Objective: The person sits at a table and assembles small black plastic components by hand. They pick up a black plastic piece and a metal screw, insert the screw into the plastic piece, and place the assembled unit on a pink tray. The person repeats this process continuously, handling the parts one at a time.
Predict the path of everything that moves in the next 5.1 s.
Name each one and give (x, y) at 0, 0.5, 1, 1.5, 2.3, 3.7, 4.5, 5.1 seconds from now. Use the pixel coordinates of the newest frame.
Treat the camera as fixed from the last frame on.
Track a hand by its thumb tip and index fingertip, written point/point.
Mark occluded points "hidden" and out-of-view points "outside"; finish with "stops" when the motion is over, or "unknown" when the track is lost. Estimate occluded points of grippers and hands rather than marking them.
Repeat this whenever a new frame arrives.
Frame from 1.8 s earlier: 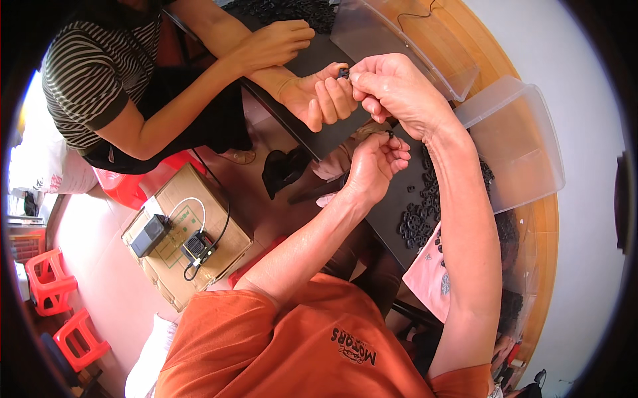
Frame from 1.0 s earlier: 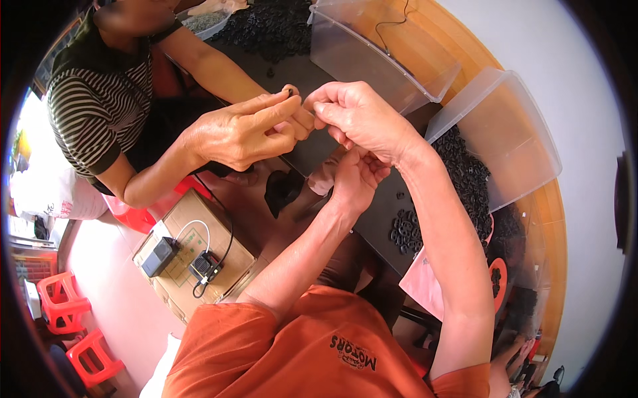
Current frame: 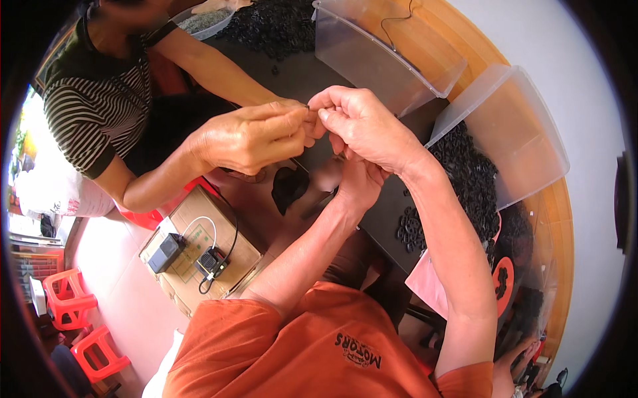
black plastic piece with metal pin: hidden (374, 139) (376, 142) (377, 142) (386, 148) (405, 172) (400, 161) (398, 161)
left hand: (360, 132)/(377, 133) (365, 140)/(378, 148) (370, 141)/(380, 151) (372, 141)/(381, 152) (380, 146)/(393, 156) (401, 170)/(401, 184) (394, 160)/(392, 175) (393, 160)/(393, 174)
right hand: (325, 113)/(314, 116) (399, 170)/(396, 171) (380, 178)/(381, 176) (380, 181)/(381, 179) (389, 186)/(389, 182) (414, 161)/(409, 170) (406, 149)/(405, 163) (404, 149)/(403, 163)

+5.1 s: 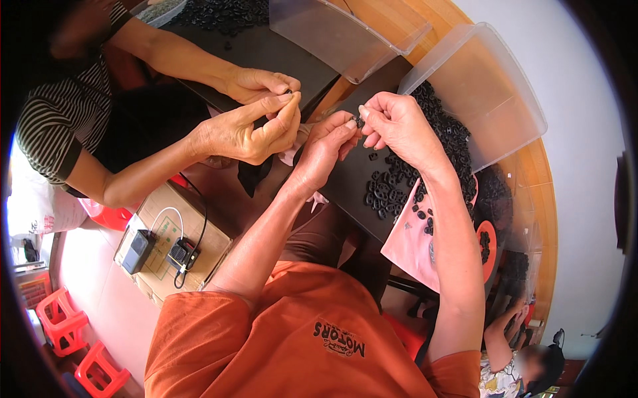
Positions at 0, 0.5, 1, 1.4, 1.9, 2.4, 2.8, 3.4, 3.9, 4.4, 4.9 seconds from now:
black plastic piece with metal pin: (359, 122) (359, 125) (358, 129) (360, 127) (359, 128) (357, 127) (360, 130) (363, 139) stops
left hand: (354, 122)/(356, 137) (355, 124)/(356, 137) (357, 128)/(358, 141) (357, 126)/(357, 140) (356, 128)/(357, 143) (355, 129)/(356, 142) (357, 130)/(360, 142) (362, 139)/(361, 152) (360, 139)/(362, 151) (359, 141)/(358, 154) (356, 142)/(357, 153)
right hand: (364, 108)/(365, 123) (362, 112)/(364, 126) (359, 116)/(364, 132) (367, 114)/(366, 125) (362, 115)/(366, 129) (361, 118)/(364, 130) (366, 121)/(369, 129) (366, 129)/(371, 135) (365, 130)/(370, 140) (370, 129)/(370, 142) (378, 125)/(375, 116)

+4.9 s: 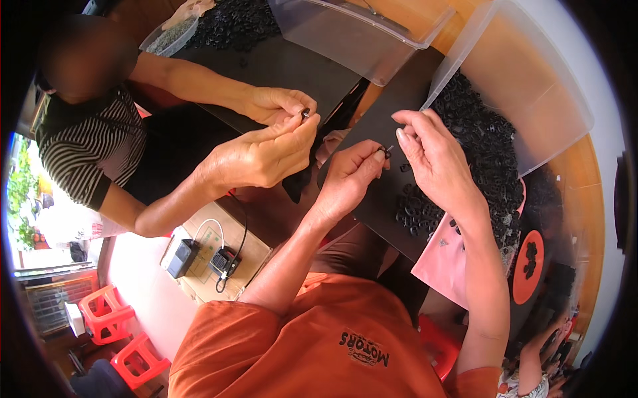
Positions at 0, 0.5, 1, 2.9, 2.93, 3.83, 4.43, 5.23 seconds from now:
black plastic piece with metal pin: (386, 152) (380, 159) (378, 158) hidden hidden (390, 155) (396, 166) (432, 203)
left hand: (381, 154)/(384, 166) (379, 154)/(379, 166) (377, 156)/(377, 168) (386, 157)/(380, 140) (387, 157)/(381, 140) (388, 158)/(387, 163) (390, 169)/(388, 177) (429, 202)/(422, 208)
right hand: (399, 136)/(397, 124) (314, 195)/(306, 146) (313, 196)/(304, 156) (333, 134)/(332, 120) (334, 131)/(333, 117) (407, 148)/(403, 128) (403, 161)/(409, 163) (434, 195)/(445, 205)

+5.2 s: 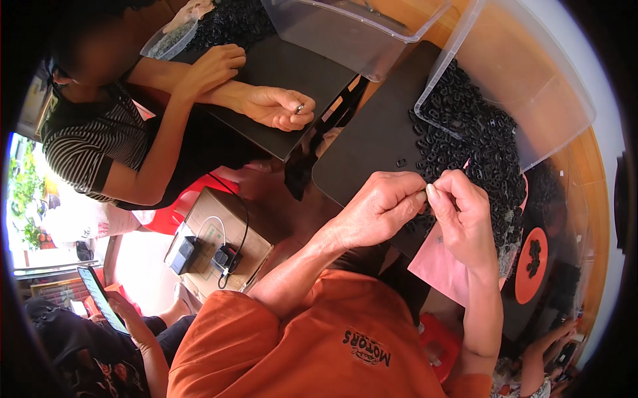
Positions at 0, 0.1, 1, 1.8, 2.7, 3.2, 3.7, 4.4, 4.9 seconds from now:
black plastic piece with metal pin: (427, 197) (429, 201) (445, 224) (443, 226) (421, 189) (409, 176) (412, 179) (398, 164) (370, 124)
black oval plastic piece: hidden hidden hidden (283, 107) (283, 107) (283, 107) (283, 107) (309, 132) (355, 168)
left hand: (424, 196)/(417, 203) (427, 200)/(421, 207) (443, 226)/(433, 228) (438, 230)/(431, 230) (417, 193)/(412, 192) (402, 185)/(398, 188) (403, 185)/(400, 188) (392, 165)/(395, 178) (362, 133)/(372, 132)
right hand: (429, 190)/(439, 199) (433, 193)/(444, 203) (451, 222)/(455, 227) (451, 224)/(452, 228) (422, 158)/(418, 142) (321, 106)/(319, 100) (283, 85)/(309, 100) (312, 119)/(312, 120) (362, 159)/(361, 167)

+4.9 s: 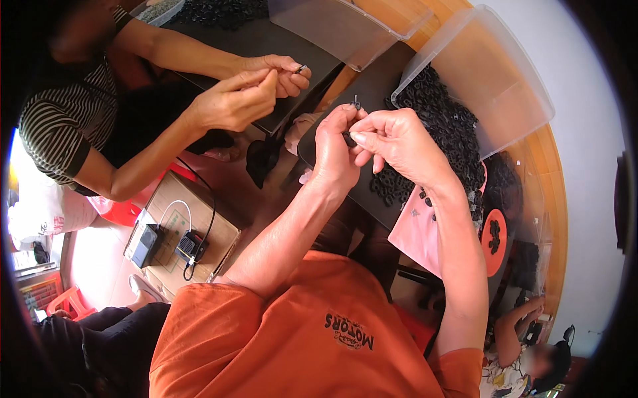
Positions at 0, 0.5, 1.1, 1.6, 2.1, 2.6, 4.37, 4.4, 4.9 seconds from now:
black plastic piece with metal pin: (357, 104) (356, 103) (358, 103) (360, 114) (344, 113) (361, 131) (365, 139) stops
black oval plastic piece: (350, 138) (344, 143) hidden hidden (365, 118) (332, 64) (306, 70) (305, 69) (292, 66)
left hand: (349, 111)/(358, 112) (349, 109)/(355, 111) (351, 104)/(357, 117) (355, 118)/(362, 127) (339, 118)/(347, 126) (353, 132)/(360, 146) (361, 142)/(359, 148) stops
right hand: (355, 131)/(351, 140) (347, 136)/(351, 148) (346, 162)/(349, 158) (351, 166)/(351, 163) (372, 99)/(370, 119) (330, 57)/(350, 68) (311, 68)/(336, 73) (311, 68)/(336, 73) (320, 53)/(315, 61)

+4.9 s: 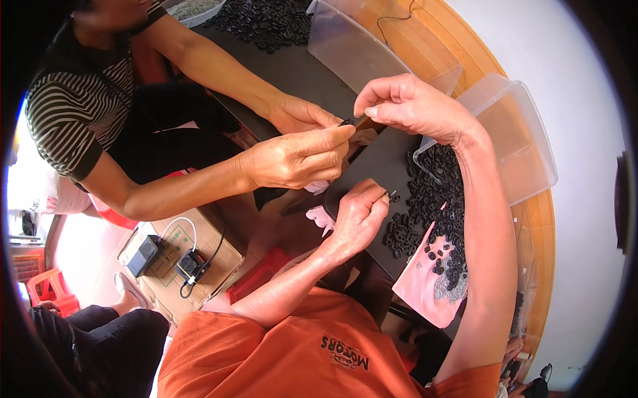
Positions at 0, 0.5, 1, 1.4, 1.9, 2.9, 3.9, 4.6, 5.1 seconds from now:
black plastic piece with metal pin: (390, 196) (390, 195) (389, 197) (386, 193) (384, 193) (385, 193) (384, 192) (412, 213) (417, 224)
left hand: (384, 199)/(381, 204) (382, 199)/(381, 203) (383, 198)/(381, 203) (383, 196)/(379, 201) (381, 195)/(378, 201) (381, 196)/(377, 198) (380, 194)/(376, 199) (408, 217)/(402, 218) (414, 231)/(408, 228)
right hand: (369, 112)/(361, 117) (362, 114)/(345, 120) (378, 110)/(362, 108) (388, 137)/(380, 140) (396, 171)/(390, 174) (408, 239)/(403, 232) (395, 271)/(393, 262) (415, 292)/(414, 284) (409, 299)/(409, 292)

